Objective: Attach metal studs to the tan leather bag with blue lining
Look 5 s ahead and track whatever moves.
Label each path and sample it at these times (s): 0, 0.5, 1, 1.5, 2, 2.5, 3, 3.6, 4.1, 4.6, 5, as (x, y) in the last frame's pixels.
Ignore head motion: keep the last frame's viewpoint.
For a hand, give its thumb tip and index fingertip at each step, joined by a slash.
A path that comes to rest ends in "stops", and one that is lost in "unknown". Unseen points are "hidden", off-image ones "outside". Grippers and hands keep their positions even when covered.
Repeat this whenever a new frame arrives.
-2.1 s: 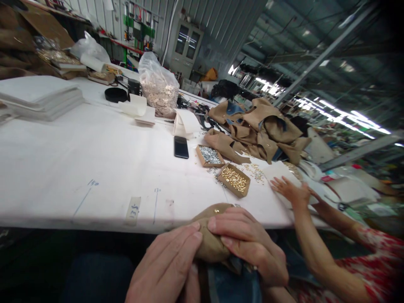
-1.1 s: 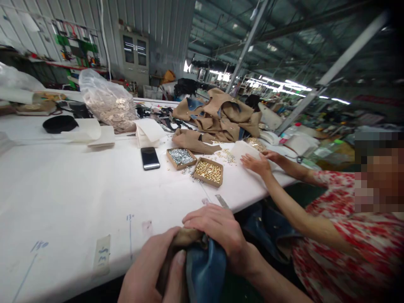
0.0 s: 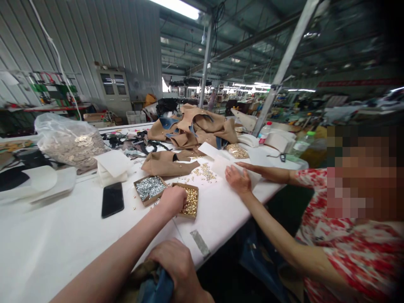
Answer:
tan leather bag with blue lining: (146, 284) (142, 290) outside hidden hidden hidden hidden hidden hidden hidden hidden
left hand: (187, 202)/(182, 203) (177, 199)/(176, 208) (118, 266)/(128, 246) outside outside outside outside outside outside outside outside
right hand: (144, 278)/(145, 264) (148, 282)/(150, 270) (139, 294)/(140, 285) outside outside outside outside outside outside outside outside

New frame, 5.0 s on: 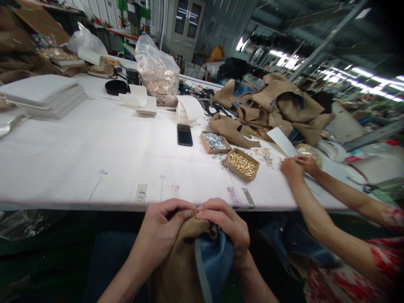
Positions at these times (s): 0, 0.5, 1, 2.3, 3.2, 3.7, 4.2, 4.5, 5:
tan leather bag with blue lining: (191, 261) (190, 262) (188, 258) (196, 236) (185, 190) (183, 186) (194, 190) (193, 191) (185, 187)
left hand: (193, 211)/(198, 211) (189, 215)/(205, 211) (185, 215)/(201, 206) (155, 226)/(168, 205) (158, 213)/(149, 189) (139, 226)/(150, 184) (173, 191)/(163, 171) (171, 178)/(166, 191) (166, 177)/(161, 178)
right hand: (205, 222)/(198, 219) (207, 219)/(200, 217) (207, 215)/(198, 212) (218, 184)/(213, 178) (203, 173)/(202, 157) (175, 224)/(163, 158) (186, 211)/(169, 165) (197, 185)/(194, 180) (166, 192)/(168, 164)

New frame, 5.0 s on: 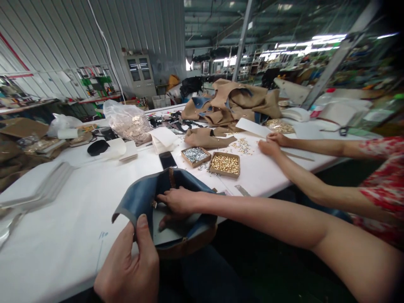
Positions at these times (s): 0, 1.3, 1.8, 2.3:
tan leather bag with blue lining: (172, 217) (174, 218) (176, 216) (189, 216)
left hand: (141, 222)/(140, 224) (147, 219)/(134, 210) (154, 207)/(135, 197) (165, 211)/(178, 193)
right hand: (160, 230)/(156, 200) (163, 222)/(160, 202) (181, 222)/(161, 213) (179, 215)/(173, 210)

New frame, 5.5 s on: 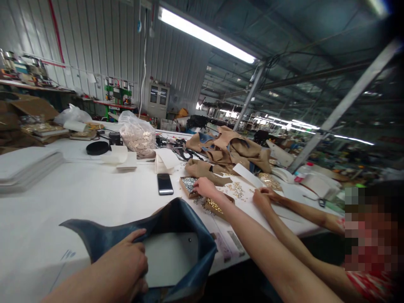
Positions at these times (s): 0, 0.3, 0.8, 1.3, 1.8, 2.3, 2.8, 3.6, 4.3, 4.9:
tan leather bag with blue lining: (165, 254) (165, 253) (164, 254) (155, 266) (156, 262) (164, 253) (167, 250) (162, 256) stops
small silver metal screw: hidden hidden (191, 177) (154, 213) hidden hidden hidden hidden hidden hidden
left hand: (145, 284)/(144, 290) (143, 281)/(140, 294) (141, 282)/(138, 291) (141, 280)/(138, 288) (140, 279)/(138, 291) (144, 225)/(131, 230) (141, 230)/(145, 203) (134, 236)/(142, 224) (131, 234)/(137, 219) (124, 236)/(126, 235)
right hand: (191, 188)/(195, 188) (191, 184)/(195, 185) (188, 177)/(191, 176) (162, 211)/(152, 217) (155, 247)/(147, 251) (152, 248)/(148, 249) (152, 247)/(149, 246) (150, 246)/(145, 248) (146, 248)/(142, 251) (146, 247)/(141, 252)

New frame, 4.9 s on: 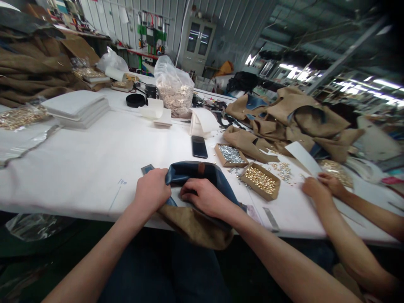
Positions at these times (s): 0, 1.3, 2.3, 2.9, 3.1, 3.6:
left hand: (165, 182)/(166, 181) (168, 184)/(164, 176) (166, 184)/(165, 179) (165, 183)/(170, 180) (163, 185)/(171, 182) (165, 190)/(174, 187)
right hand: (183, 195)/(180, 198) (172, 196)/(170, 194) (176, 189)/(172, 190) (180, 180)/(174, 157) (180, 180)/(171, 167) (184, 186)/(178, 182)

